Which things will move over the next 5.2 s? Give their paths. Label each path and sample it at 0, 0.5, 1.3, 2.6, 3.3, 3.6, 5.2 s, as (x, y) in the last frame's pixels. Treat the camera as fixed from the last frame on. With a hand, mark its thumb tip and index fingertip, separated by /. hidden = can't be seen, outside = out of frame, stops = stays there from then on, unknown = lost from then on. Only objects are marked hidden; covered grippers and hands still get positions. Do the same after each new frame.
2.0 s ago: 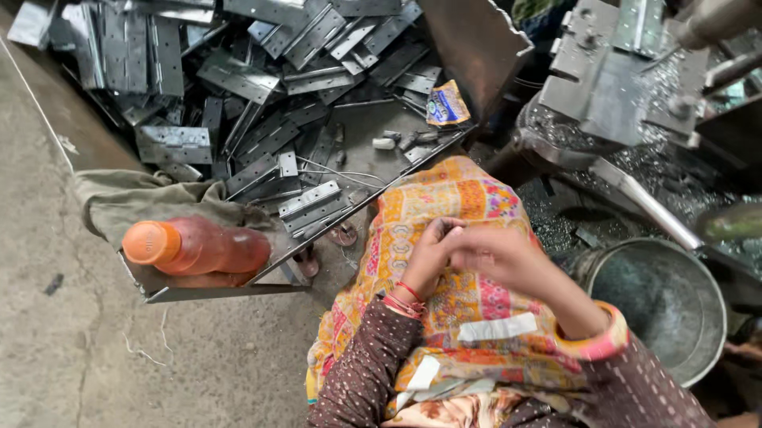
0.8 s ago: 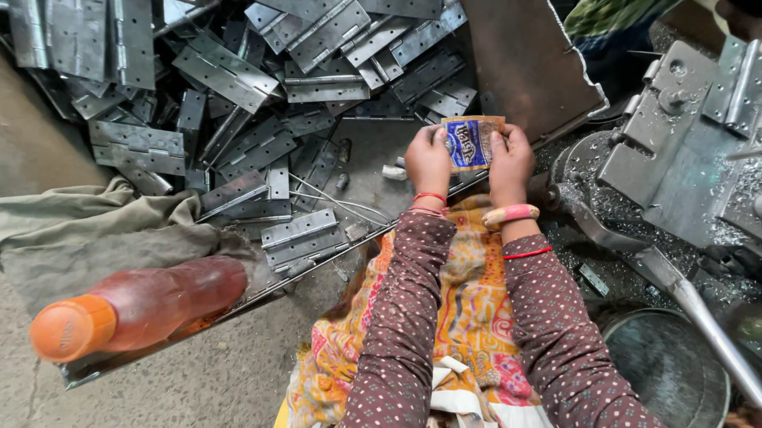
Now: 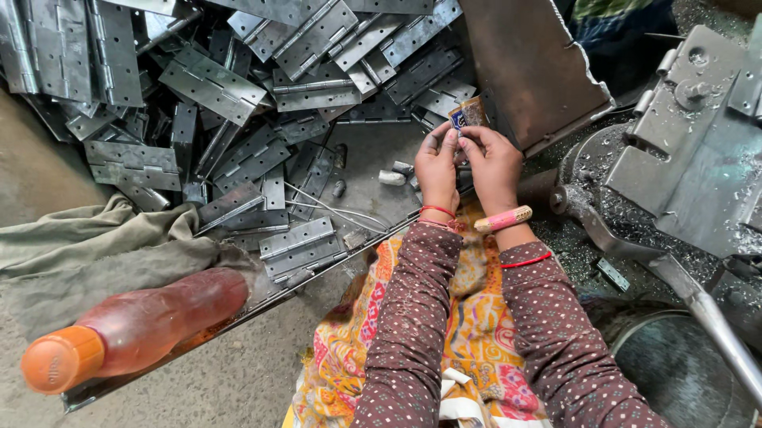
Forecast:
blue and orange foil wrapper: (466, 118) (471, 118) (475, 118) (504, 118) (503, 118) (512, 124) (469, 130)
left hand: (450, 132)/(451, 123) (454, 133)/(456, 124) (462, 136)/(461, 124) (478, 135)/(477, 129) (478, 135)/(477, 128) (476, 133)/(474, 130) (449, 133)/(443, 128)
right hand: (462, 137)/(465, 127) (465, 134)/(466, 128) (473, 132)/(469, 125) (484, 131)/(489, 128) stops

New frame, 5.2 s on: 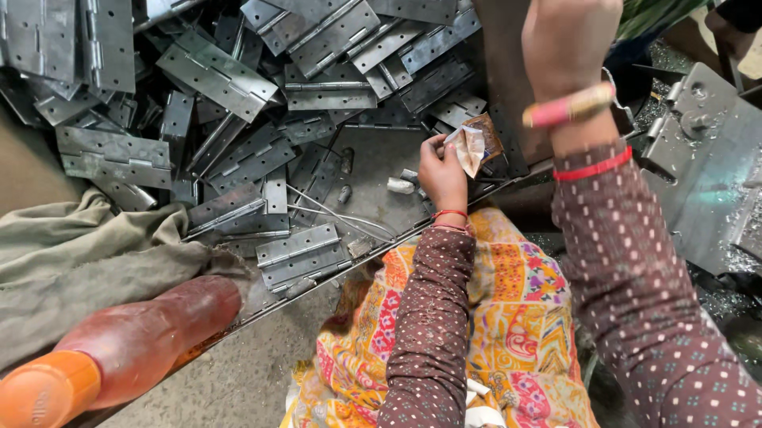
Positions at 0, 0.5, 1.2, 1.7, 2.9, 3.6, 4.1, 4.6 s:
blue and orange foil wrapper: (474, 144) (469, 145) (474, 157) (477, 147) (479, 148) (465, 141) (504, 129) (486, 139)
silver and brown square wrapper piece: hidden hidden hidden hidden hidden hidden (342, 135) (490, 106)
left hand: (450, 144)/(444, 139) (456, 142)/(448, 136) (446, 138)/(443, 140) (468, 135)/(465, 136) (466, 130)/(463, 123) (443, 128)/(440, 128) (333, 133)/(337, 131) (458, 120)/(457, 106)

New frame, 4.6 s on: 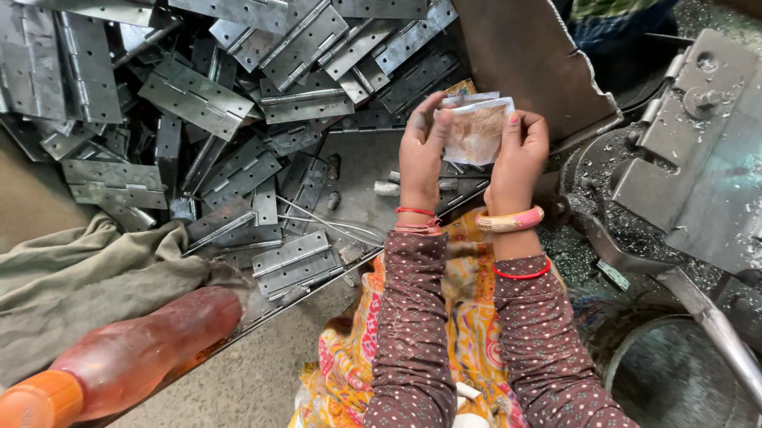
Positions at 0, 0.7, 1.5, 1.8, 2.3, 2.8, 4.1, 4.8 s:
blue and orange foil wrapper: (474, 133) (457, 162) (458, 147) (461, 157) (454, 161) (456, 170) (439, 163) (442, 173)
left hand: (441, 117)/(441, 103) (456, 138)/(452, 133) (436, 134)/(430, 115) (449, 172)/(449, 140) (449, 145)/(441, 131) (449, 149)/(444, 139) (436, 132)/(437, 128) (447, 144)/(446, 141)
right hand: (512, 114)/(508, 118) (463, 140)/(467, 135) (474, 122)/(480, 122) (468, 127)/(469, 126) (457, 139)/(457, 136) (458, 143)/(455, 146) (446, 142)/(454, 131) (450, 147)/(459, 140)

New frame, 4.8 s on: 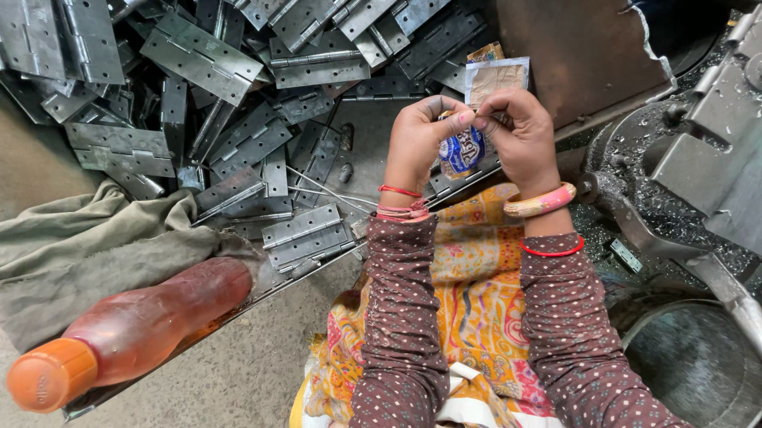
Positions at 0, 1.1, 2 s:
blue and orange foil wrapper: (463, 147) (461, 140) (486, 140)
right hand: (474, 119)/(485, 111) (477, 113)/(479, 111) (489, 109)/(482, 112)

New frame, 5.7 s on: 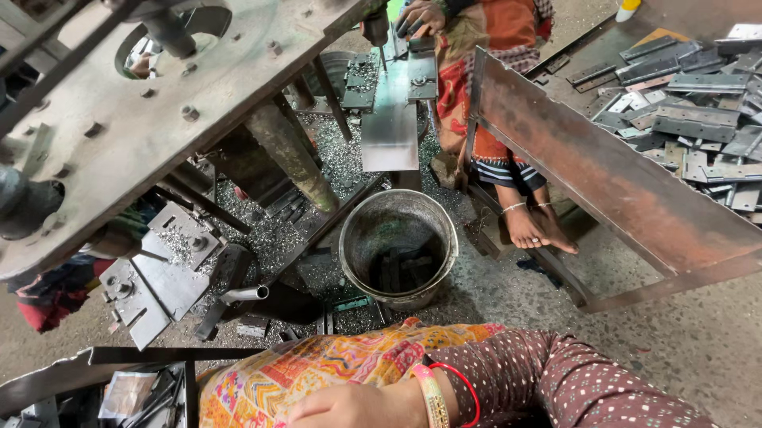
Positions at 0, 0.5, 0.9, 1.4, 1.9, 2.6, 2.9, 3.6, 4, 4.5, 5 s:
blue and orange foil wrapper: hidden hidden hidden outside (361, 421) (366, 423) outside (344, 415) (318, 396) outside outside
right hand: outside/(291, 426) (331, 427)/(317, 420) outside outside (368, 405)/(363, 397) (364, 422)/(361, 414) outside (342, 421)/(336, 412) (316, 400)/(310, 394) (305, 401)/(288, 385) (314, 412)/(291, 358)

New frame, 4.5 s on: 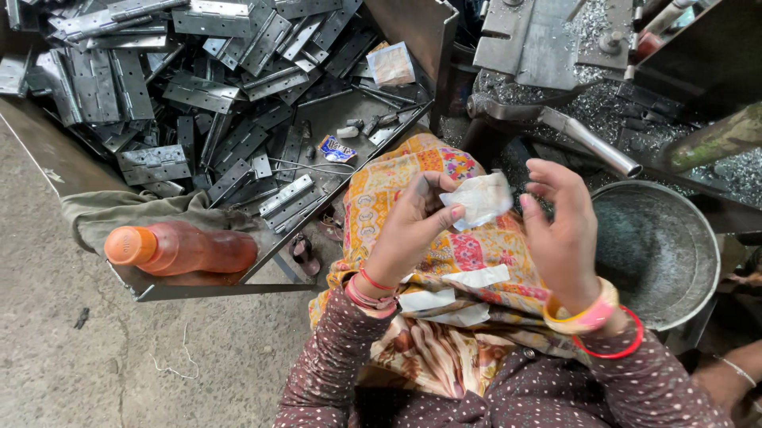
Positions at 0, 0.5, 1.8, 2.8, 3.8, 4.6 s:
blue and orange foil wrapper: (479, 200) (469, 190) (491, 215) (474, 225) (501, 258) (500, 270)
left hand: (463, 207)/(456, 187) (463, 191)/(469, 186) (493, 280)/(465, 209) (486, 243)/(484, 210) (501, 266)/(495, 245) (487, 265)/(480, 255)
right hand: (524, 195)/(528, 169) (504, 207)/(519, 150) (505, 210)/(503, 204) (496, 271)/(502, 250) (507, 276)/(494, 261) (503, 277)/(511, 275)

